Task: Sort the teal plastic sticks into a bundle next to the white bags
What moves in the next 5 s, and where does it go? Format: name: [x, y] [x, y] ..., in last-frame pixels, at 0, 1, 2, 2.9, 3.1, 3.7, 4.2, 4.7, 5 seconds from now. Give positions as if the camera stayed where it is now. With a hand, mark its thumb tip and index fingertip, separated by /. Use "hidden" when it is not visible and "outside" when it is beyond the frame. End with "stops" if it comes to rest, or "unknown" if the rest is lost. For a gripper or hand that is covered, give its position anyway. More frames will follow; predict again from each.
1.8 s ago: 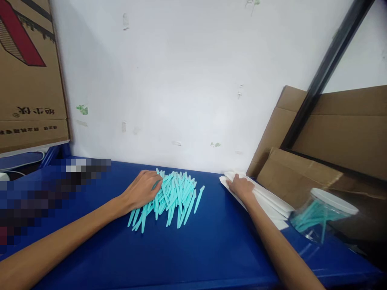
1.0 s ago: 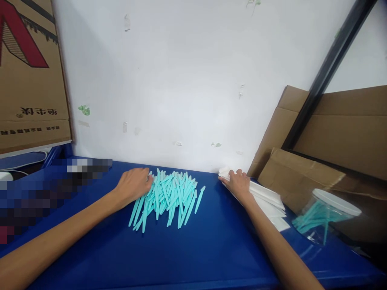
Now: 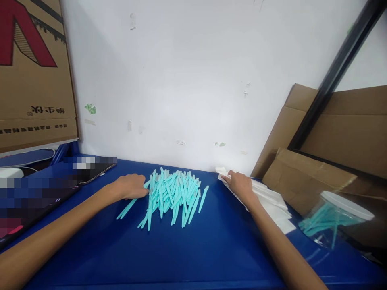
white bubble mailer: [257, 195] [223, 156] [209, 162] [205, 163] [203, 164] [201, 165] stops
bundle of teal plastic sticks: [133, 201] [148, 177] [144, 172] [147, 176] [147, 178] [142, 174] [143, 179] [138, 177] [142, 178]
left hand: [145, 192]/[140, 193] [152, 183]/[147, 184] [145, 176]/[144, 173] [150, 182]/[145, 181] [149, 184]/[143, 186] [140, 183]/[139, 181] [146, 185]/[137, 189] [147, 180]/[134, 184] [151, 183]/[138, 186]
right hand: [224, 176]/[230, 176] [225, 167]/[224, 159] [216, 170]/[212, 162] [213, 172]/[208, 163] [211, 173]/[207, 165] [210, 174]/[205, 166] stops

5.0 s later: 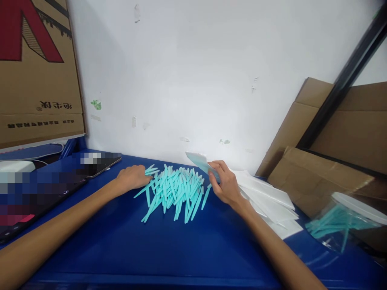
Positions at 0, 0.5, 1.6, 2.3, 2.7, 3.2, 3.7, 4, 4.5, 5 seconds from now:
white bubble mailer: [202, 164] [200, 165] [198, 166] [197, 167] [197, 167] [197, 167] [194, 169] [194, 176] [194, 189] [200, 191]
bundle of teal plastic sticks: [146, 173] [143, 180] [148, 174] [144, 174] [142, 177] [143, 181] [141, 169] [148, 161] [151, 164] [150, 166]
left hand: [154, 178]/[142, 182] [147, 182]/[143, 182] [159, 180]/[148, 181] [151, 177]/[147, 177] [152, 184]/[141, 181] [149, 191]/[142, 186] [156, 167]/[148, 176] [162, 156]/[153, 163] [161, 162]/[150, 173] [160, 164]/[151, 178]
right hand: [211, 172]/[206, 165] [210, 173]/[205, 166] [209, 174]/[203, 168] [208, 175]/[202, 169] [208, 175]/[202, 169] [208, 175]/[202, 169] [206, 177]/[199, 171] [203, 182]/[195, 177] [195, 192]/[191, 184] [160, 151]/[157, 134]

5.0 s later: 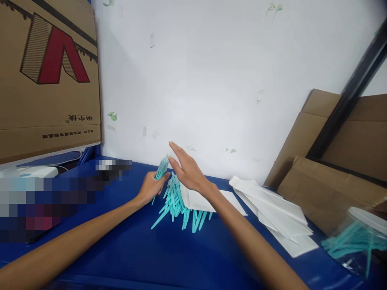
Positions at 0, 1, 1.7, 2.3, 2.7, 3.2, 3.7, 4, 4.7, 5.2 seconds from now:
white bubble mailer: [210, 201] [210, 201] [210, 201] [205, 196] [204, 185] [201, 183] [194, 186] [193, 188] [188, 180] [224, 164]
bundle of teal plastic sticks: [160, 173] [158, 171] [159, 170] [163, 168] [167, 173] [171, 179] hidden hidden hidden hidden
left hand: [169, 172]/[161, 185] [165, 173]/[163, 185] [170, 168]/[161, 183] [168, 164]/[165, 179] [171, 169]/[165, 180] [177, 179]/[168, 179] [177, 177]/[171, 174] [180, 178]/[172, 171] [172, 186]/[181, 173] [170, 181]/[179, 170]
right hand: [171, 161]/[168, 144] [156, 159]/[154, 150] [172, 156]/[168, 149] [216, 213]/[206, 183] [211, 194]/[210, 176] [209, 190]/[208, 173] [198, 196]/[198, 176] [191, 198]/[192, 177] [198, 187]/[198, 176] [224, 167]/[228, 162]

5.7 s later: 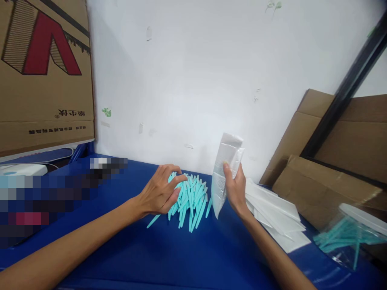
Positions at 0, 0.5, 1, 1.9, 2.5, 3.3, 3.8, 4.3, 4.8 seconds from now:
white bubble mailer: [226, 172] [229, 167] [204, 195] [187, 226] [182, 229] [210, 209] [210, 214] [266, 213] [246, 234]
left hand: [176, 190]/[186, 181] [194, 208]/[204, 182] [197, 201]/[200, 203] [187, 176]/[192, 173] [179, 177]/[180, 172] [180, 181]/[185, 175] [177, 191]/[189, 187] [177, 194]/[189, 189] [179, 191]/[190, 187]
right hand: [227, 165]/[227, 158] [215, 182]/[237, 160] [224, 184]/[233, 158] [211, 172]/[211, 183] [212, 177]/[204, 179] [237, 167]/[231, 167] [242, 173]/[233, 169] [272, 160]/[263, 167] [223, 197]/[220, 192]

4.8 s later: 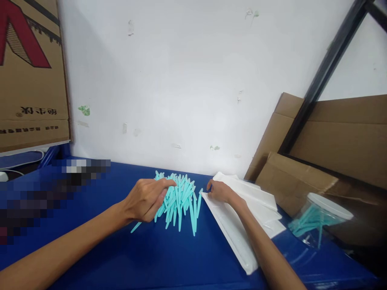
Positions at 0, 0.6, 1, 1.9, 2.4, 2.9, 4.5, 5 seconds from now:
white bubble mailer: [232, 229] [232, 227] [227, 219] [214, 198] stops
bundle of teal plastic sticks: hidden hidden hidden hidden hidden [148, 182] [152, 152] [153, 158]
left hand: [164, 193]/[175, 188] [164, 192]/[175, 186] [165, 193]/[176, 189] [152, 178]/[143, 191] [162, 185]/[150, 190] [154, 186]/[144, 186] [154, 161]/[155, 167] [160, 166]/[162, 158]
right hand: [211, 195]/[208, 190] [214, 192]/[212, 191] [209, 197]/[208, 189] [219, 181]/[224, 174] [219, 183]/[223, 178] [219, 183]/[222, 179] [161, 135]/[156, 139] [159, 126]/[155, 137]

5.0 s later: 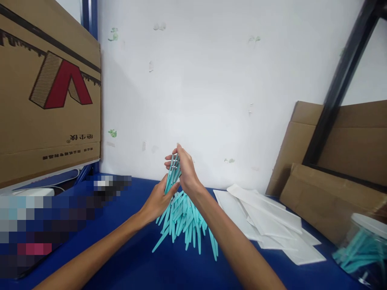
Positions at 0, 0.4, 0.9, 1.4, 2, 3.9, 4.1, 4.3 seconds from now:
bundle of teal plastic sticks: [172, 174] [170, 175] [163, 180] [155, 181] [155, 184] stops
left hand: [179, 182]/[180, 174] [175, 181]/[175, 182] [170, 183]/[167, 190] unknown
right hand: [178, 145]/[174, 154] [181, 147]/[172, 159] [164, 165]/[159, 162] [156, 159]/[144, 164] [151, 166]/[143, 174] [150, 174]/[142, 178] [148, 180]/[142, 174] [148, 180]/[142, 172]

